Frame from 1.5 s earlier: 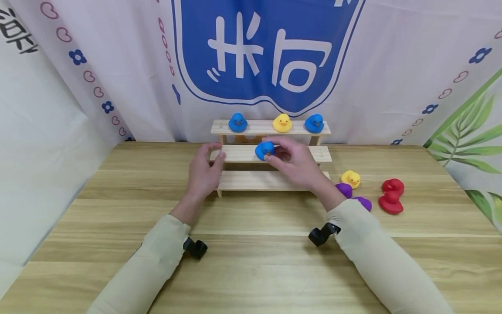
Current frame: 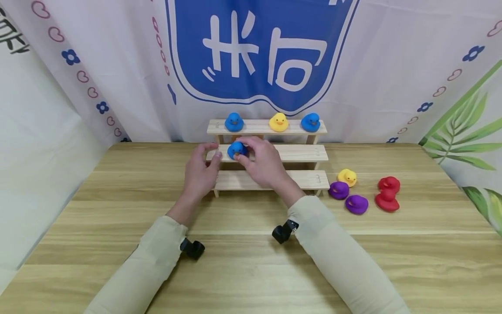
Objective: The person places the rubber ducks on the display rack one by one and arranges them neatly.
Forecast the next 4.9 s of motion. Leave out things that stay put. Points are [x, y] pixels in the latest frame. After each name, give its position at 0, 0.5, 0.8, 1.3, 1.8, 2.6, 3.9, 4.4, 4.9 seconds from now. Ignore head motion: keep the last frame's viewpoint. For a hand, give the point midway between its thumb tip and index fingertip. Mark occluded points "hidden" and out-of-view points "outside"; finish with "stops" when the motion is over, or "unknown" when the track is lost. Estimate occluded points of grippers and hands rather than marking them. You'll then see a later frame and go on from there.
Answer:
right hand: [228, 148] [230, 149] [236, 150] [253, 152] [286, 147] [335, 149] [338, 173] [335, 174] [335, 168]

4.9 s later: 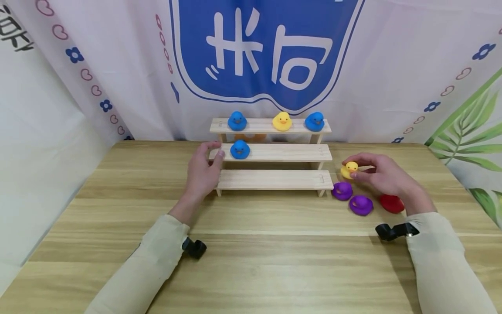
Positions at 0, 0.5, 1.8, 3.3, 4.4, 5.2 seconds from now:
yellow rubber duck: [350, 170] [352, 159] [328, 150] [288, 152] [283, 150] [283, 150]
right hand: [339, 168] [340, 157] [319, 147] [282, 150] [288, 151] [332, 164]

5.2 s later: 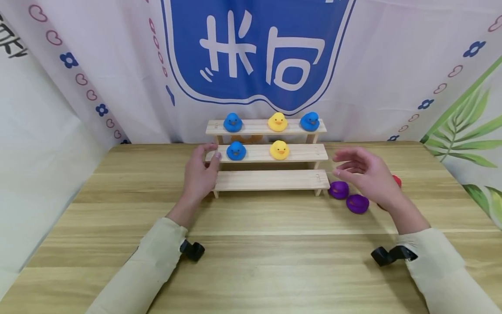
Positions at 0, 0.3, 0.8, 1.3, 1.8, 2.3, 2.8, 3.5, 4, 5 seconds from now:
purple rubber duck: [339, 190] [339, 190] [339, 186] [338, 188] [338, 188] [339, 184] [340, 179] [336, 170] [335, 165] [313, 149]
right hand: [327, 163] [329, 176] [326, 185] [326, 187] [326, 186] [327, 183] [329, 178] [325, 168] [326, 162] [303, 147]

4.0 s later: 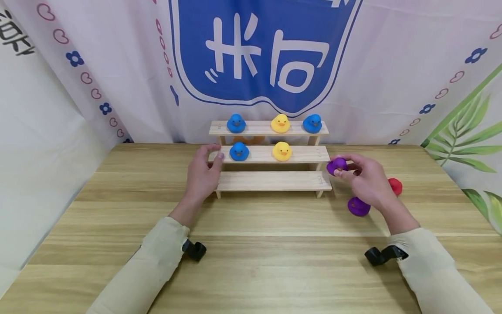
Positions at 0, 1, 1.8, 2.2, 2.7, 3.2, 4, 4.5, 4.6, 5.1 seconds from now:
purple rubber duck: [337, 167] [315, 151] stops
right hand: [328, 164] [305, 148] [305, 149] [306, 148] [312, 149] [333, 152] [376, 162] [384, 175] [383, 178] [381, 181]

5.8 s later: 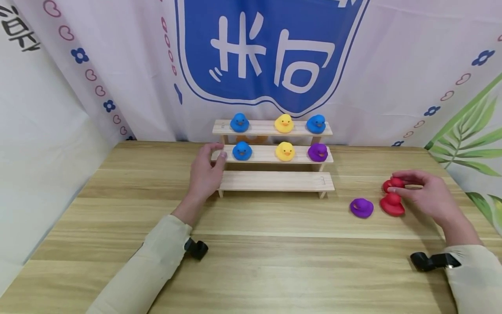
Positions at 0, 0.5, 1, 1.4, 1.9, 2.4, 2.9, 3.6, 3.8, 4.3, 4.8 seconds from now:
red rubber duck: [394, 185] [393, 184] [393, 176] [382, 172] [366, 174] [350, 173] [328, 174] [287, 177] [277, 178] [259, 181] [248, 180]
right hand: [382, 182] [381, 180] [381, 173] [370, 171] [353, 170] [337, 168] [317, 170] [277, 175] [268, 176] [250, 180] [239, 179]

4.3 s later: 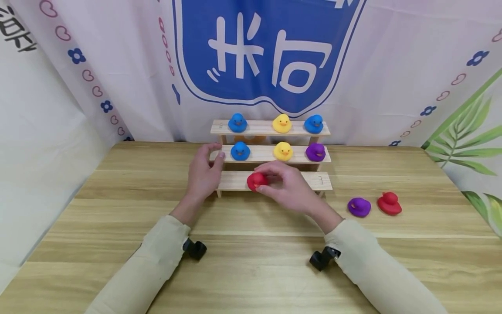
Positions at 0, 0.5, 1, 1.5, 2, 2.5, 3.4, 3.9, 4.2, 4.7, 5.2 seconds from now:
red rubber duck: [257, 181] [246, 180] stops
right hand: [249, 181] [238, 179] [234, 178] [242, 181] [268, 176] [300, 173] [329, 183] [341, 190] [344, 195] [343, 203] [343, 203]

